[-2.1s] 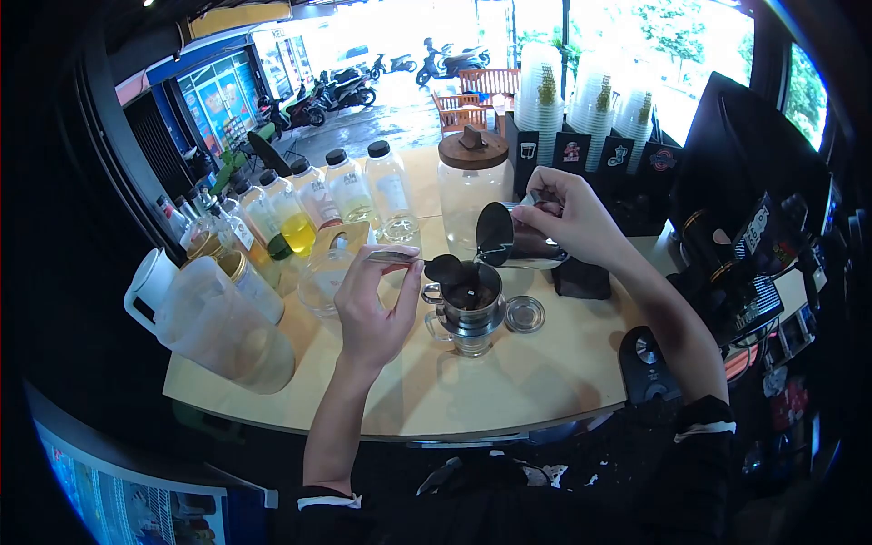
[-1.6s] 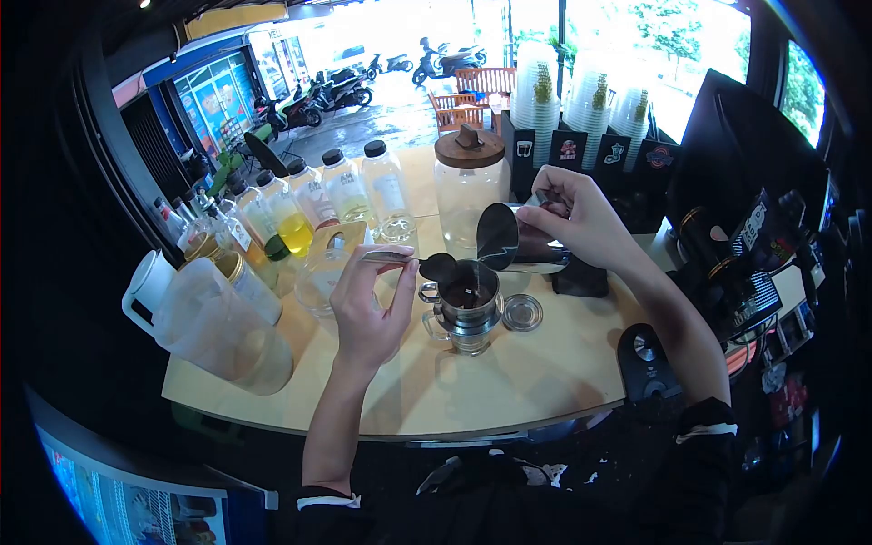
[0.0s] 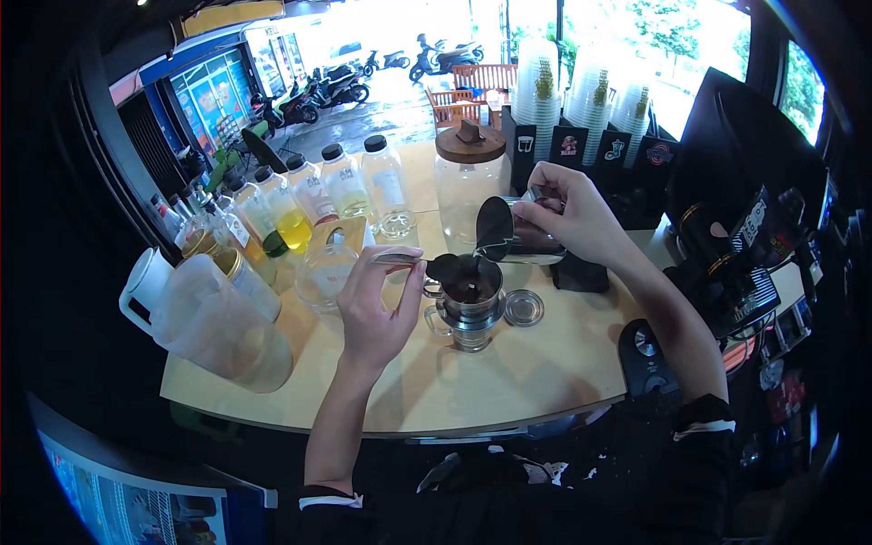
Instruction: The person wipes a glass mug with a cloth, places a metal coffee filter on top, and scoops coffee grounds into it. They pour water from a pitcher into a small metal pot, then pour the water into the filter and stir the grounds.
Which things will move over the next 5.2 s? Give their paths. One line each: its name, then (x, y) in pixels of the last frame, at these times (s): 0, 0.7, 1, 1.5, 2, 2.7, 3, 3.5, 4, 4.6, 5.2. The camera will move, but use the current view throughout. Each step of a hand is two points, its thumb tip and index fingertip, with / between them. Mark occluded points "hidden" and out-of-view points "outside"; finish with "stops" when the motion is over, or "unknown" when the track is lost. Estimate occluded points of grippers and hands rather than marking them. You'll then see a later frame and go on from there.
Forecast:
small steel pouring pot: (519, 230) (577, 267) (583, 293) (567, 269) stops
metal spoon: (416, 263) (430, 258) (437, 262) (455, 261) (490, 262) (481, 293) (483, 291) (488, 287) (488, 289) (491, 288) (504, 264)
metal coffee filter: (469, 292) (469, 292) (469, 292) (469, 292) (469, 292) (471, 283) (471, 283) (470, 283) (468, 283) (469, 276) (472, 271)
left hand: (417, 261)/(415, 253) (428, 258)/(426, 247) (434, 261)/(432, 251) (452, 263)/(456, 250) (478, 296)/(457, 246) (486, 311)/(452, 263) (487, 312)/(454, 263) (489, 309)/(457, 259) (479, 310)/(455, 256) (474, 305)/(460, 242) (466, 306)/(463, 234)
right hand: (517, 204)/(541, 202) (589, 241)/(597, 250) (598, 278)/(603, 289) (585, 275)/(595, 264) (499, 286)/(494, 267) (500, 329)/(499, 313) (503, 318)/(502, 300) (504, 315)/(500, 297) (506, 316)/(504, 299) (511, 320)/(506, 302) (527, 289)/(522, 280)

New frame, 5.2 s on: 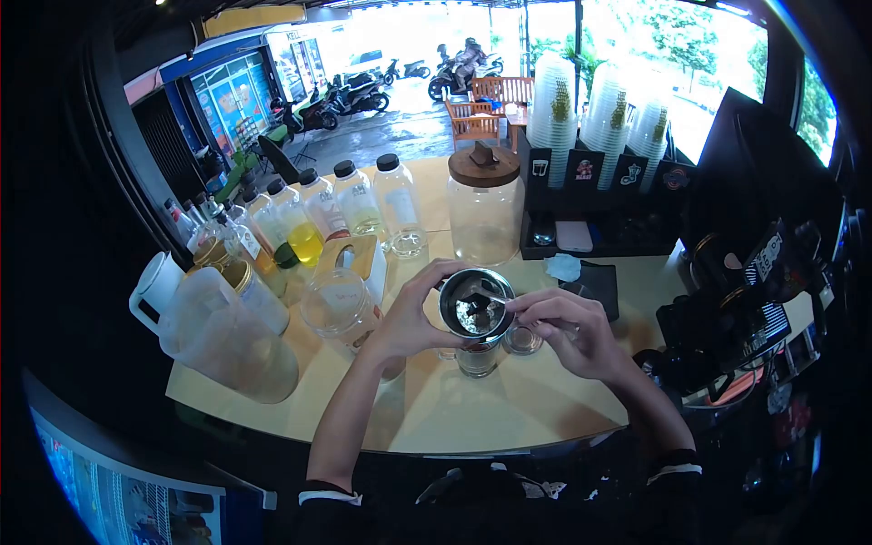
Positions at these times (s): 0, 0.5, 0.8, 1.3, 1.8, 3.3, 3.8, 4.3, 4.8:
metal spoon: (508, 302) (509, 311) (507, 317) (495, 319) (499, 323) (500, 321) (511, 326) (501, 312) (496, 321)
right hand: (530, 329)/(526, 319) (544, 314)/(532, 317) (534, 327)/(524, 319) (517, 368)/(507, 347) (510, 373)/(503, 351) (506, 364)/(503, 341) (522, 368)/(516, 343) (519, 359)/(511, 341) (514, 357)/(512, 340)

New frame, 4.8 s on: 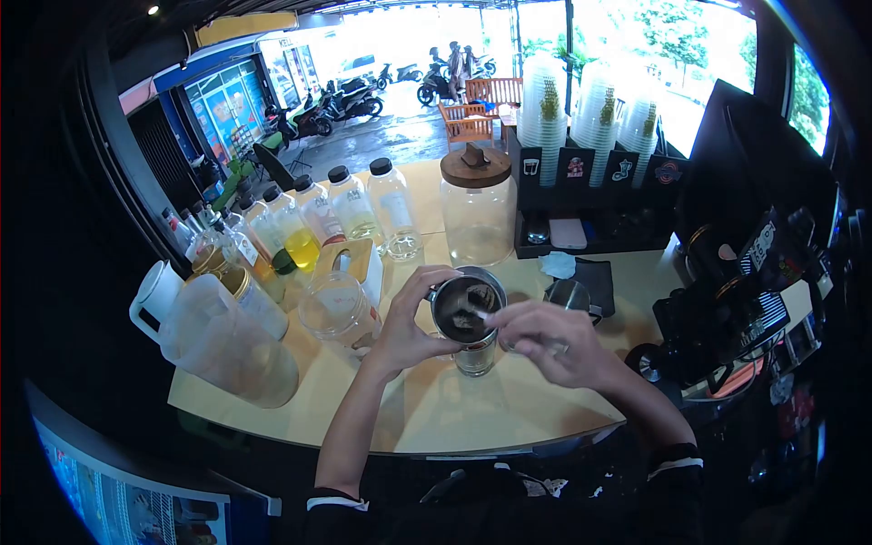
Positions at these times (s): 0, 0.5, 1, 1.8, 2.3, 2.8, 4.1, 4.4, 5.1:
small steel pouring pot: (565, 298) (565, 298) (565, 298) hidden hidden (566, 311) (513, 264) (501, 266) (504, 266)
metal spoon: (488, 317) (504, 304) (486, 303) (501, 295) (485, 296) (450, 273) (419, 279) stops
left hand: (470, 338)/(458, 272) (464, 337)/(459, 270) (463, 331)/(447, 269) (472, 343)/(461, 275) (475, 310)/(477, 286) (458, 280)/(453, 272) (425, 274)/(414, 271) stops
right hand: (507, 353)/(504, 335) (531, 301)/(516, 303) (519, 297)/(504, 295) (531, 287)/(516, 287) (498, 296)/(495, 290) (593, 296)/(594, 289) (526, 231)/(541, 234) (513, 233)/(533, 230) (511, 235)/(530, 229)

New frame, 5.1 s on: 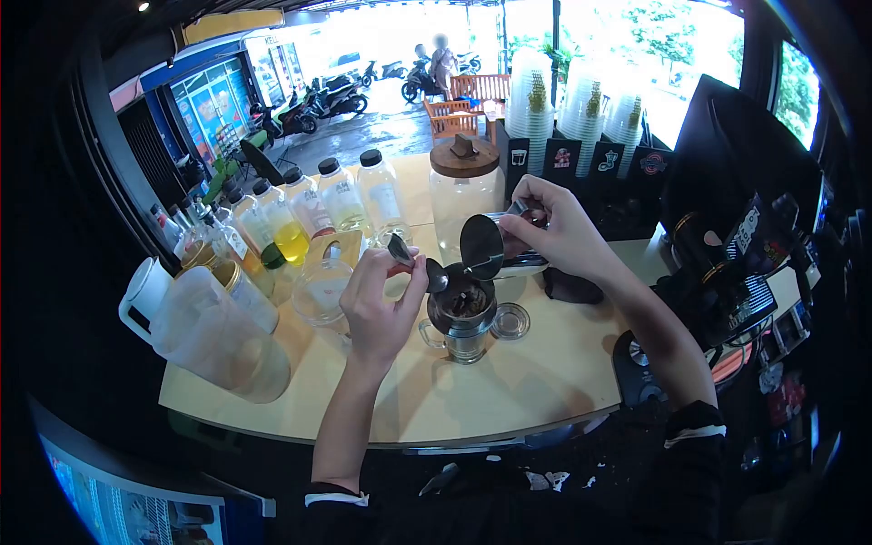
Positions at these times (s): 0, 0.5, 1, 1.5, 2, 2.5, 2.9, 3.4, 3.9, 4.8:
small steel pouring pot: (499, 245) (488, 240) (492, 234) (516, 239) (494, 242) (507, 240) (524, 252) (558, 299) (557, 305) (560, 294)
metal spoon: (416, 262) (420, 267) (422, 267) (425, 266) (426, 266) (427, 267) (432, 266) (431, 272) (438, 274) (481, 303)
left hand: (419, 258)/(409, 254) (421, 264)/(412, 258) (422, 265)/(413, 259) (425, 263)/(418, 255) (425, 265)/(417, 259) (427, 266)/(419, 260) (435, 264)/(425, 256) (436, 268)/(424, 263) (444, 270)/(436, 263) (473, 321)/(443, 250)
right hand: (503, 218)/(522, 212) (492, 214)/(512, 207) (494, 210)/(515, 202) (519, 210)/(540, 207) (496, 218)/(518, 211) (509, 217)/(531, 212) (535, 223)/(553, 224) (580, 275)/(589, 281) (584, 292)/(587, 298) (494, 345)/(482, 326)

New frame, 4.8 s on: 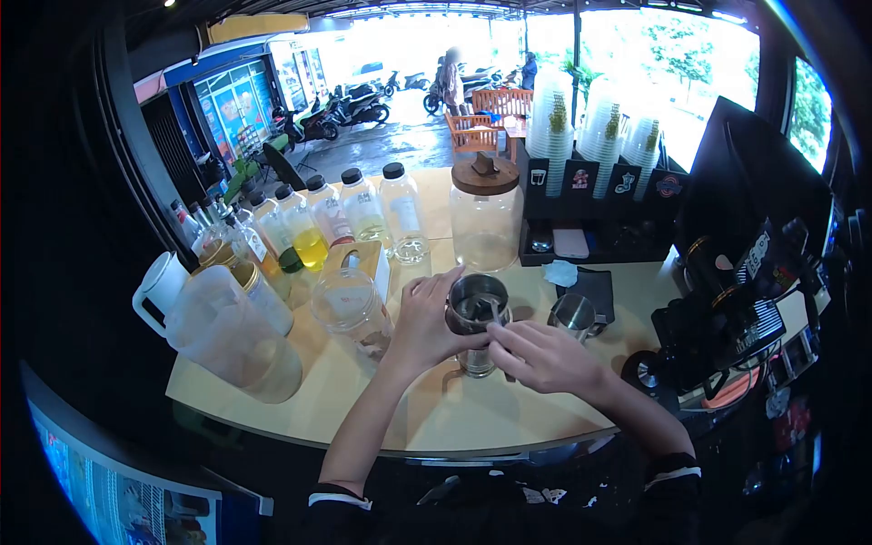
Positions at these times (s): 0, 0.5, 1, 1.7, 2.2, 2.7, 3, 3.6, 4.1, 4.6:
metal spoon: (496, 319) (496, 332) (492, 327) (498, 305) (523, 314) (522, 317) (520, 306) (523, 294) (519, 280) (515, 275)
left hand: (487, 336)/(462, 266) (487, 336)/(470, 275) (487, 334)/(469, 271) (474, 329)/(472, 264) (474, 335)/(484, 268) stops
right hand: (506, 360)/(495, 342) (498, 376)/(493, 357) (510, 346)/(505, 333) (511, 336)/(507, 322) (537, 312)/(521, 308) (539, 317)/(518, 318) (537, 299)/(521, 303) (539, 274)/(523, 284) (532, 260)/(522, 267) (523, 253)/(513, 260)

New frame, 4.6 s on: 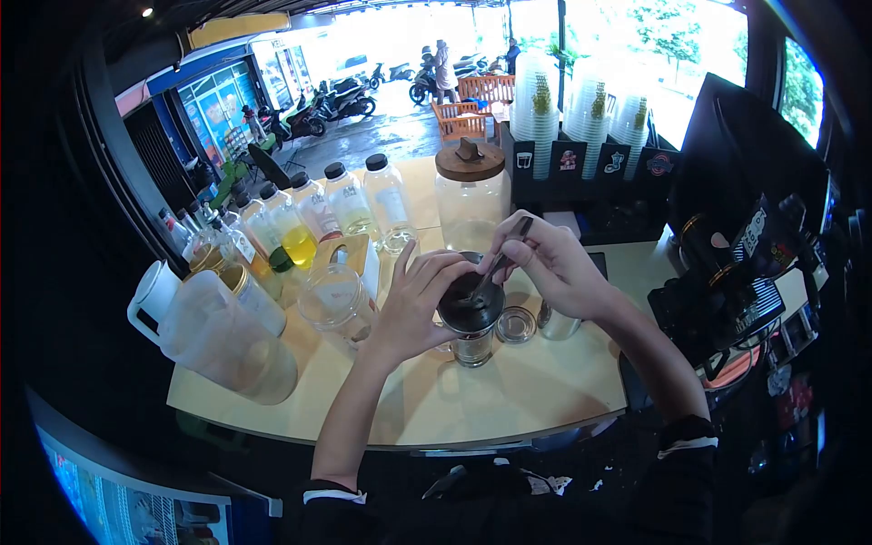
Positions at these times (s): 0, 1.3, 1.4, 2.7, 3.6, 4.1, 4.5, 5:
metal spoon: (500, 262) (509, 270) (503, 285) (528, 253) (531, 256) (513, 268) (495, 264) (432, 270)
left hand: (471, 326)/(471, 262) (471, 328)/(469, 263) (470, 328)/(464, 259) (466, 318)/(453, 253) (474, 325)/(460, 262) (480, 316)/(458, 245) (483, 275)/(489, 256) (432, 266)/(426, 264)
right hand: (507, 238)/(497, 246) (515, 254)/(505, 260) (515, 269)/(502, 271) (563, 227)/(546, 224) (563, 240)/(563, 230) (534, 263)/(531, 252) (565, 259)/(559, 236) (589, 306)/(588, 313)

